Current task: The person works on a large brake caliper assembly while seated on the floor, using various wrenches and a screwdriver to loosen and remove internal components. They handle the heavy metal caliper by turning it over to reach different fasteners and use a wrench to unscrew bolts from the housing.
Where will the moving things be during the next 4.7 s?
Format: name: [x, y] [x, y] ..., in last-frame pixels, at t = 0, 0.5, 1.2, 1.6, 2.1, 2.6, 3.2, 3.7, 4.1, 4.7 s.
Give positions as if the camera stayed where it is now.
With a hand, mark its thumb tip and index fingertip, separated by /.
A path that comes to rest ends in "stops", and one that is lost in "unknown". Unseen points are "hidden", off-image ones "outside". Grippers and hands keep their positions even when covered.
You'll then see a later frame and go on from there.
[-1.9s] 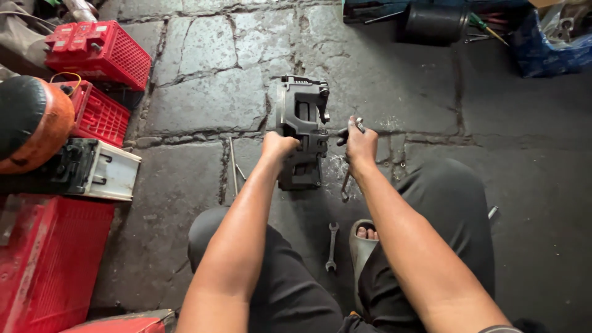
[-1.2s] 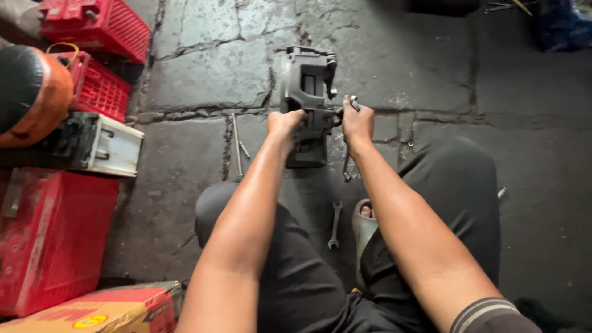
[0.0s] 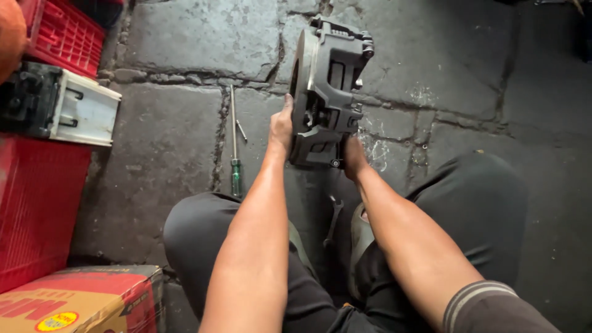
large gray metal brake caliper assembly: [328, 94] [319, 107] [306, 108] [307, 96] [321, 98] stops
long silver ring wrench: [351, 163] [362, 154] [352, 139] [345, 117] [352, 159] [345, 131] [346, 153] [346, 151] [341, 140] [353, 135]
left hand: [286, 94]/[303, 112] [277, 80]/[299, 97] [275, 52]/[292, 65] [257, 57]/[280, 74] [273, 96]/[295, 103] [283, 83]/[304, 89] [290, 73]/[292, 90] [294, 79]/[289, 96] [302, 99]/[285, 91] [301, 102]/[284, 96]
right hand: [345, 133]/[338, 139] [348, 123]/[343, 130] [343, 83]/[334, 109] [328, 108]/[334, 120] [354, 128]/[351, 122] [346, 123]/[346, 133] [350, 113]/[345, 125] [356, 99]/[348, 104] [344, 92]/[338, 100] [367, 92]/[360, 104]

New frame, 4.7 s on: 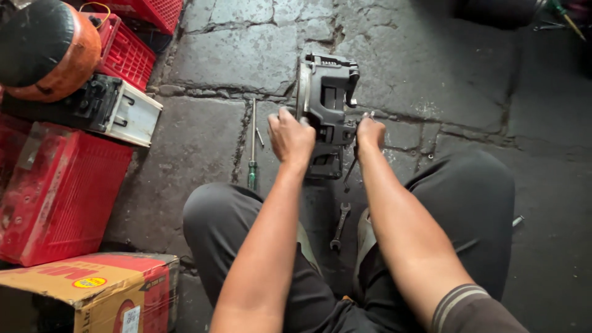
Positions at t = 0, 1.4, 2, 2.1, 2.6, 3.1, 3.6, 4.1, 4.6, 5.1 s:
large gray metal brake caliper assembly: [327, 114] [324, 120] [328, 125] stops
long silver ring wrench: [358, 151] [312, 185] [307, 182] [308, 181] [313, 181] [315, 93] [323, 176] [322, 92] [312, 181] [310, 179]
left hand: [308, 120]/[293, 114] [314, 137]/[315, 129] [316, 130]/[312, 126] [321, 121]/[308, 113] [329, 111]/[298, 99] [320, 106]/[308, 95] [326, 119]/[303, 115] [308, 119]/[308, 125] [319, 137]/[313, 132] [319, 133]/[317, 130]
right hand: [371, 111]/[365, 123] [307, 192]/[311, 177] [296, 199]/[305, 186] [295, 200]/[304, 187] [300, 183]/[309, 184] [304, 83]/[314, 89] [317, 176]/[321, 176] [309, 75]/[321, 93] [308, 197]/[310, 182] [307, 192]/[311, 181]

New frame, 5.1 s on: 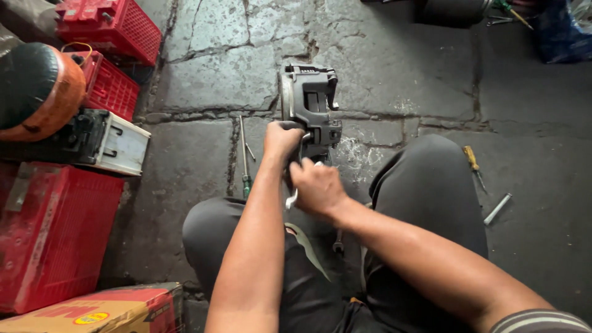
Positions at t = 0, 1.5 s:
long silver ring wrench: [299, 170] [304, 103]
left hand: [302, 130]/[300, 128] [293, 107]/[297, 121]
right hand: [297, 182]/[300, 172] [293, 101]/[298, 100]

